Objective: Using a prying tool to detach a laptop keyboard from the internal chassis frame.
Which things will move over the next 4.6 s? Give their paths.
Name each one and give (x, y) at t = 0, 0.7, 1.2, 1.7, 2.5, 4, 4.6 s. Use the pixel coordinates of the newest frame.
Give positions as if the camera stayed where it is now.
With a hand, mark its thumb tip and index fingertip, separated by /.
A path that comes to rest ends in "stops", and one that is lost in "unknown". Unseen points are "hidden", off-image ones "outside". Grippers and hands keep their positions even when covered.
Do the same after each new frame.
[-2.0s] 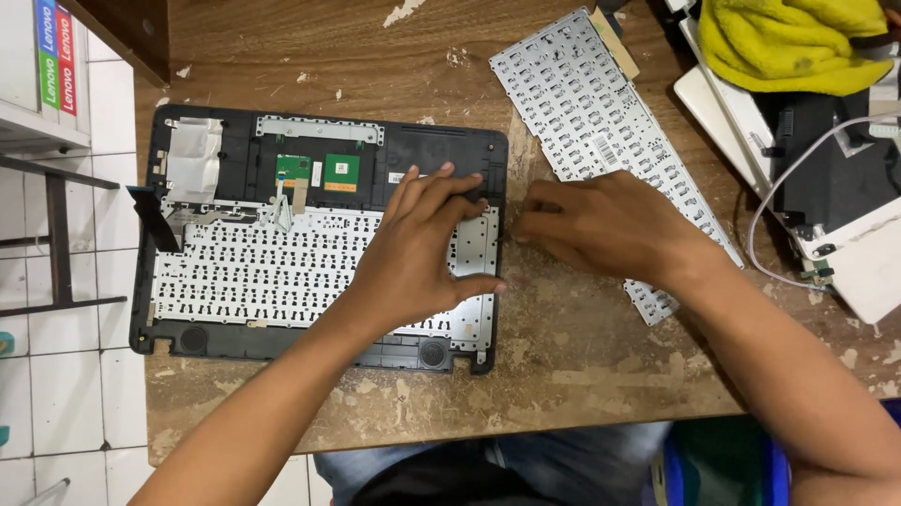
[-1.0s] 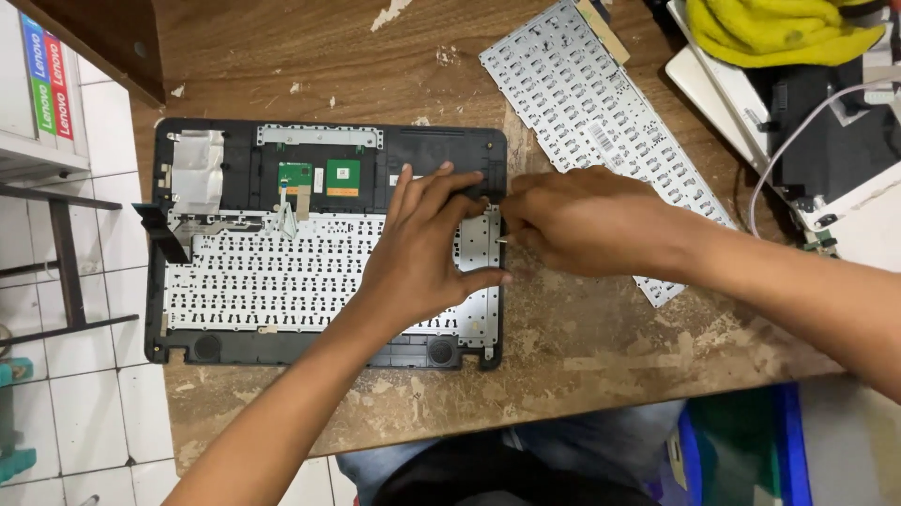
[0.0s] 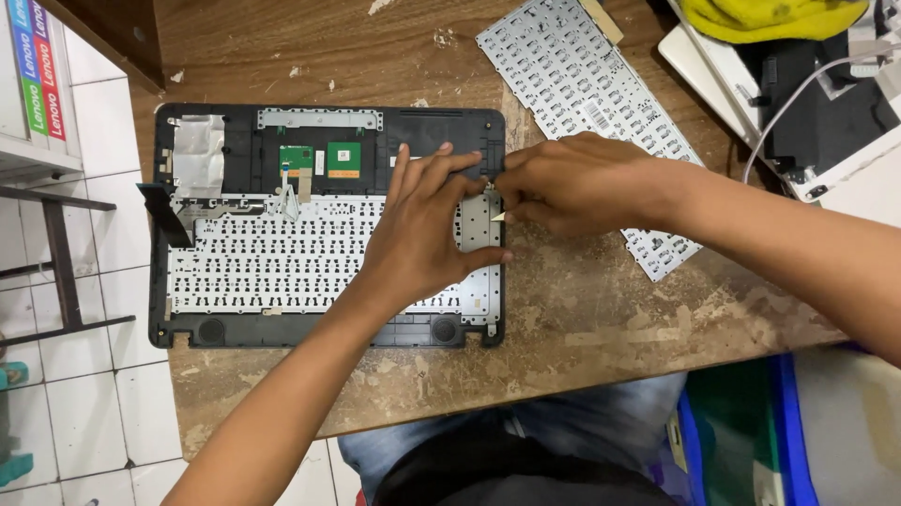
left hand: (511, 259)/(484, 189) (511, 259)/(485, 193) (510, 257)/(485, 190) (513, 257)/(485, 192) (503, 260)/(484, 188) (484, 225)/(488, 207) (487, 220)/(482, 219)
right hand: (524, 216)/(529, 220) (524, 202)/(539, 207) (535, 221)/(529, 229) (543, 195)/(532, 219) (519, 243)/(510, 251) (545, 177)/(557, 176) (550, 194)/(553, 194)

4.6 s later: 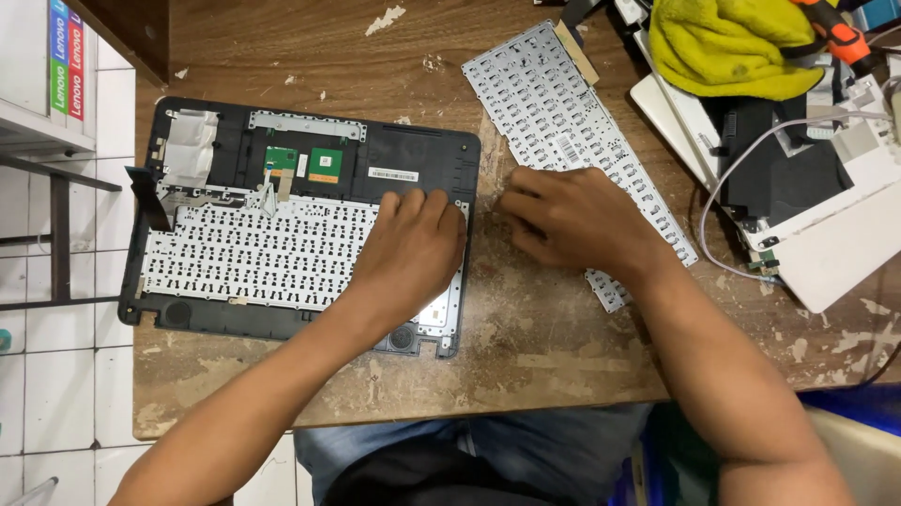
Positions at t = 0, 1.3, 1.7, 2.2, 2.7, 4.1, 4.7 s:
black laptop chassis with keyboard backplate: (303, 226) (304, 226) (304, 226) (305, 224) (304, 224) (390, 146) (382, 153)
thin prying tool with blue and white handle: hidden hidden hidden (482, 221) (490, 223) (499, 241) (446, 264)
left hand: (454, 237)/(449, 235) (461, 185)/(492, 148) (460, 216)/(449, 218) (462, 316)/(467, 185) (489, 278)/(454, 199) (422, 293)/(473, 250) (392, 285)/(417, 250)
right hand: (512, 218)/(516, 219) (505, 237)/(504, 231) (494, 242)/(500, 232) (528, 204)/(490, 216) (486, 231)/(495, 216) (491, 251)/(500, 241) (449, 271)/(454, 260)

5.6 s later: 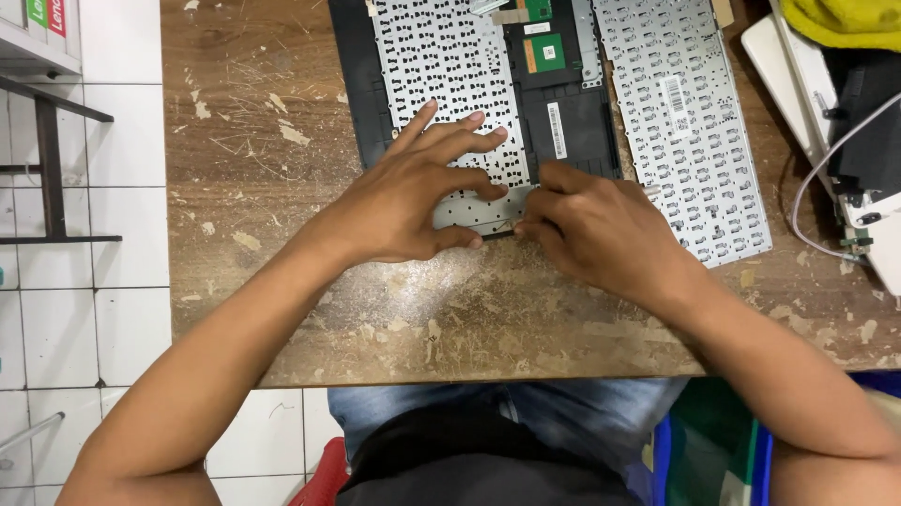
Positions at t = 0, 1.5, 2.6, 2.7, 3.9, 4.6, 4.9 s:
thin prying tool with blue and white handle: (521, 219) (517, 223) (513, 224) hidden hidden (543, 221) (551, 221)
left hand: (480, 249)/(498, 206) (481, 252)/(502, 198) (481, 244)/(498, 204) (482, 245)/(499, 203) (483, 247)/(501, 203) (500, 238)/(496, 207) (501, 240)/(498, 205)
right hand: (523, 221)/(537, 229) (524, 218)/(529, 207) (539, 210)/(528, 215) (541, 211)/(531, 218) (524, 228)/(532, 233) (525, 234)/(519, 228) (525, 233)/(517, 227)

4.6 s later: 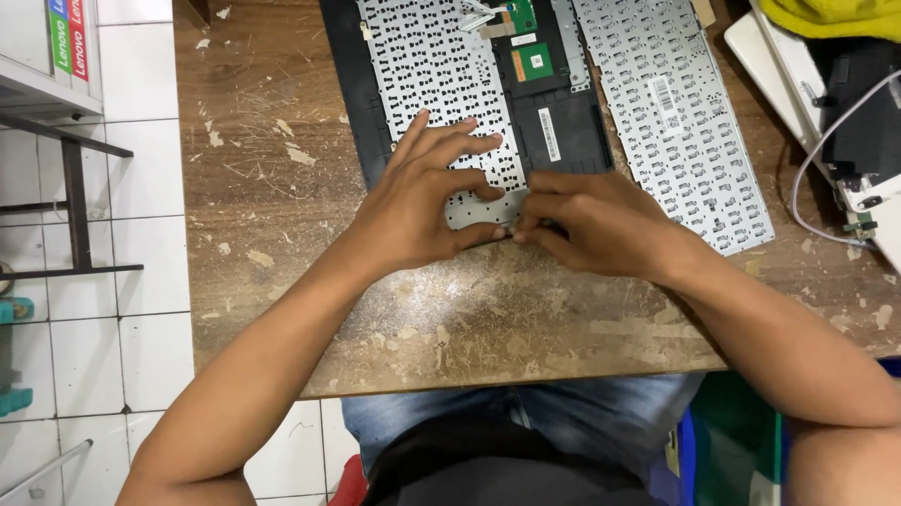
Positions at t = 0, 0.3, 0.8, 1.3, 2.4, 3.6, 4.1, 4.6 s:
black laptop chassis with keyboard backplate: (458, 94) (458, 95) (459, 95) (457, 98) (458, 103) (469, 162) (472, 160) (473, 142)
thin prying tool with blue and white handle: (542, 222) (549, 221) (551, 181) (554, 165) (490, 228) (500, 241) stops
left hand: (501, 240)/(495, 211) (502, 242)/(497, 209) (462, 178)/(500, 157) (443, 142)/(432, 85) (461, 242)/(468, 211) (456, 242)/(470, 216) (455, 240)/(468, 216) (465, 240)/(473, 216)
right hand: (525, 236)/(519, 230) (525, 235)/(517, 230) (545, 187)/(558, 185) (550, 171)/(565, 172) (500, 214)/(525, 225) (536, 230)/(502, 234) (531, 226)/(499, 227) (512, 223)/(511, 222)

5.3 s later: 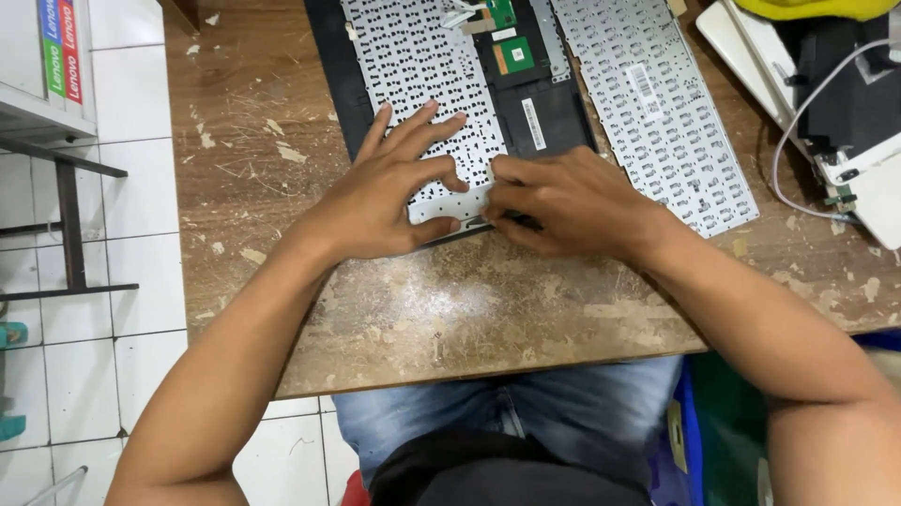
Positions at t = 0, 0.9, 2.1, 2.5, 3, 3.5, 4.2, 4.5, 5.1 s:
black laptop chassis with keyboard backplate: (442, 93) (448, 78) (442, 79) stops
thin prying tool with blue and white handle: (486, 219) (477, 221) (477, 223) (494, 222) (474, 223) (530, 183) (539, 192) (545, 197) (483, 220)
right hand: (492, 221)/(500, 212) (499, 238)/(507, 243) (501, 216)/(503, 223) (492, 223)/(497, 221) (488, 228)/(499, 236) (495, 212)/(496, 219) (487, 215)/(495, 216) (497, 216)/(502, 221) (501, 216)/(505, 224)

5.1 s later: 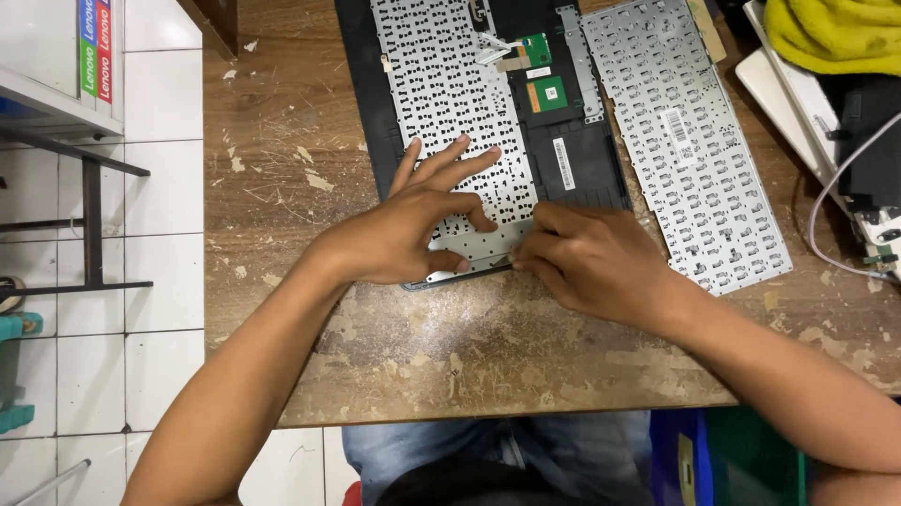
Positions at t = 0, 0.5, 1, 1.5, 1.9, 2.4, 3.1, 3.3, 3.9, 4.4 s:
thin prying tool with blue and white handle: (510, 260) (569, 229) (506, 262) (563, 212) (565, 236) (572, 235) (575, 242) (569, 232) (505, 260) (566, 239)
right hand: (529, 258)/(531, 264) (534, 250)/(526, 259) (520, 264)/(526, 270) (526, 245)/(515, 253) (515, 257)/(523, 259) (520, 257)/(533, 264) (525, 253)/(534, 265) (519, 243)/(527, 260) (518, 266)/(526, 269) (525, 258)/(532, 253)

